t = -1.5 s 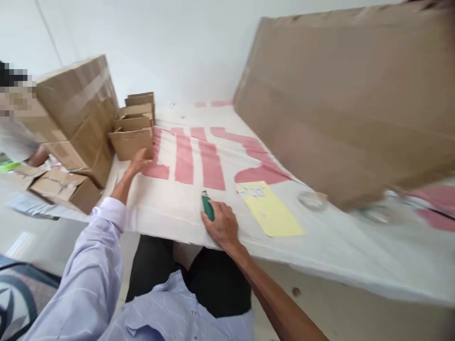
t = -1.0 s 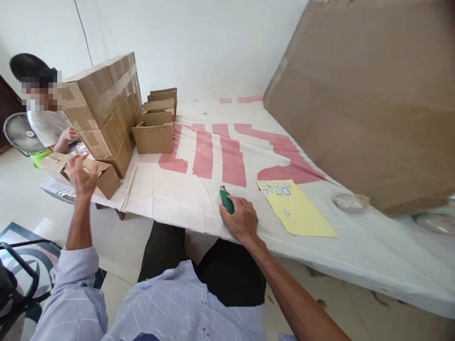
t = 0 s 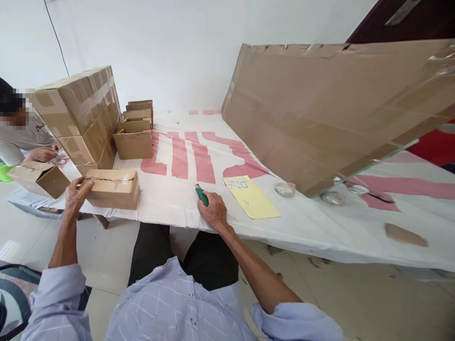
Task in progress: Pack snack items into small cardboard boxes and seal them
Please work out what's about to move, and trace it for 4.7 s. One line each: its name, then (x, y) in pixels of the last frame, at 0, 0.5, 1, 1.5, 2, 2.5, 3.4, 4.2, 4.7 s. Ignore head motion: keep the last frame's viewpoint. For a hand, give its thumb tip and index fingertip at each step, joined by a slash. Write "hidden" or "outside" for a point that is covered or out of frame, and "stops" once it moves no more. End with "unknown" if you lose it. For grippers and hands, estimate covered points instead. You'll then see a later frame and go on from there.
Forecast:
small cardboard box: (111, 189) (158, 203) (159, 196) (160, 197) (163, 196) stops
left hand: (92, 182)/(88, 179) (139, 191)/(134, 182) (138, 196)/(129, 190) (140, 194)/(131, 190) (143, 195)/(134, 192) (142, 192)/(136, 189) (143, 192)/(140, 190) (148, 194)/(144, 187) (150, 189)/(149, 178)
right hand: (201, 200)/(201, 193) (201, 199)/(199, 193) (190, 182)/(183, 180) (185, 191)/(184, 188) (181, 193)/(185, 185) (182, 196)/(186, 185) (187, 191)/(188, 187) (186, 182)/(184, 178) (182, 172)/(181, 177)

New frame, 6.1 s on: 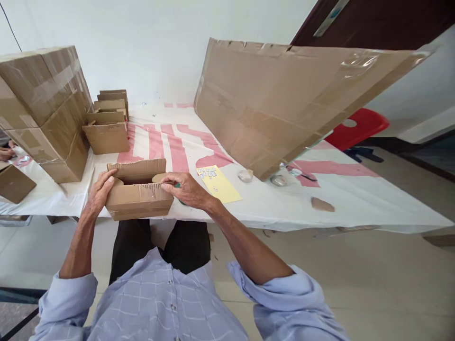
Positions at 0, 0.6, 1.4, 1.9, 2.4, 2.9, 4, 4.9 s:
small cardboard box: (140, 191) (139, 194) (142, 197) (145, 197) (145, 198) (144, 199) (148, 192) (154, 185)
small white sticker: hidden hidden hidden hidden hidden hidden (123, 198) (144, 190)
left hand: (112, 177)/(118, 171) (127, 211)/(117, 172) (132, 224)/(110, 180) (128, 210)/(120, 186) (128, 200)/(120, 188) (123, 220)/(106, 183) (135, 222)/(114, 185) (161, 215)/(140, 174)
right hand: (163, 184)/(161, 190) (163, 215)/(162, 218) (167, 180)/(161, 176) (175, 183)/(174, 177) (176, 186)/(172, 180) (177, 189)/(173, 182) (177, 186)/(175, 183) (147, 185)/(149, 188)

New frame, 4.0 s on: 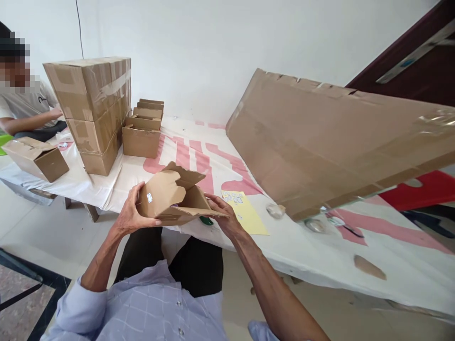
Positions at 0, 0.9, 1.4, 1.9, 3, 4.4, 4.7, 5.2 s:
small cardboard box: (174, 197) (187, 192) (189, 194) (189, 194) (173, 190) stops
small white sticker: (149, 197) (179, 194) (182, 195) (185, 197) (199, 220) (196, 240) (198, 238) (198, 235)
left hand: (161, 223)/(145, 182) (188, 223)/(175, 178) (192, 224)/(179, 179) (195, 224)/(182, 179) (147, 209)/(141, 204) (199, 243)/(189, 245) (204, 236)/(192, 241) (205, 230)/(193, 237)
right hand: (206, 199)/(202, 196) (184, 190)/(183, 194) (187, 189)/(183, 192) (188, 187)/(182, 192) (201, 218)/(202, 223) (198, 238)/(200, 246) (198, 235)/(197, 244) (198, 236)/(198, 242)

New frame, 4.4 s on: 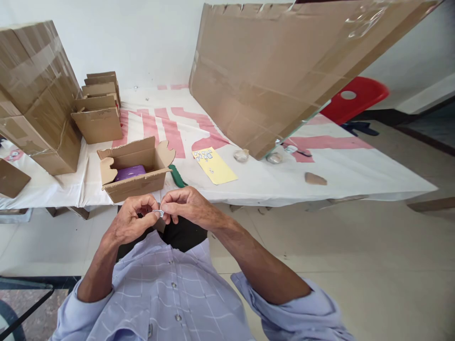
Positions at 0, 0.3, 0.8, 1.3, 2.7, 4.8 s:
small white sticker: (159, 213) (158, 212) (157, 208) (158, 207) (158, 204) (217, 149)
left hand: (162, 214)/(155, 220) (160, 208)/(155, 216) (158, 203)/(155, 212) (157, 204)/(156, 211) (153, 204)/(157, 207) unknown
right hand: (158, 211)/(163, 217) (156, 209)/(160, 216) (155, 210)/(160, 215) (155, 208)/(160, 214) (159, 205)/(162, 211) (219, 150)/(220, 153)

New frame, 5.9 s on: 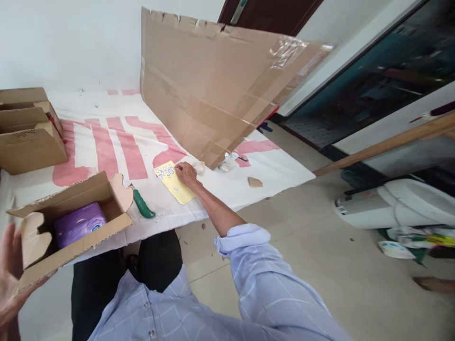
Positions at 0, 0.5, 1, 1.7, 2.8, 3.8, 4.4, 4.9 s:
small cardboard box: (73, 228) (93, 235) (97, 241) (99, 239) (100, 207) (88, 240) stops
purple snack pack: (79, 224) (87, 236) (93, 245) (92, 240) (97, 192) (50, 174) (65, 177) (60, 172)
left hand: (59, 275)/(12, 221) (49, 297)/(26, 224) (66, 301)/(41, 230) (72, 285)/(40, 228) (79, 228)/(44, 188) outside/(29, 178) (15, 171)/(45, 187) outside/(37, 183)
right hand: (178, 169)/(174, 170) (182, 169)/(176, 169) (105, 232)/(106, 241) (112, 242)/(106, 234) (129, 163)/(124, 161) (63, 165)/(63, 169) (85, 163)/(82, 176) (78, 156)/(76, 167)

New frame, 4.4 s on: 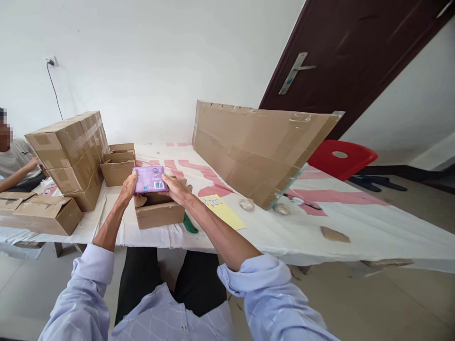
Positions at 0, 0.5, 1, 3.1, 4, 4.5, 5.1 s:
small cardboard box: (161, 207) (161, 207) (161, 207) (142, 197) (121, 181) (128, 168) (129, 170)
purple snack pack: (150, 179) (150, 175) (152, 152) (123, 178) hidden hidden hidden
left hand: (138, 169)/(139, 183) (138, 166)/(139, 178) (141, 157)/(137, 147) (126, 226)/(124, 230) (124, 194)/(120, 202) (130, 179)/(127, 185) (135, 210)/(132, 193)
right hand: (161, 174)/(158, 181) (160, 169)/(157, 175) (169, 147)/(162, 142) (160, 198)/(166, 203) (188, 223)/(188, 217) (188, 222)/(188, 218) (187, 227)/(190, 222)

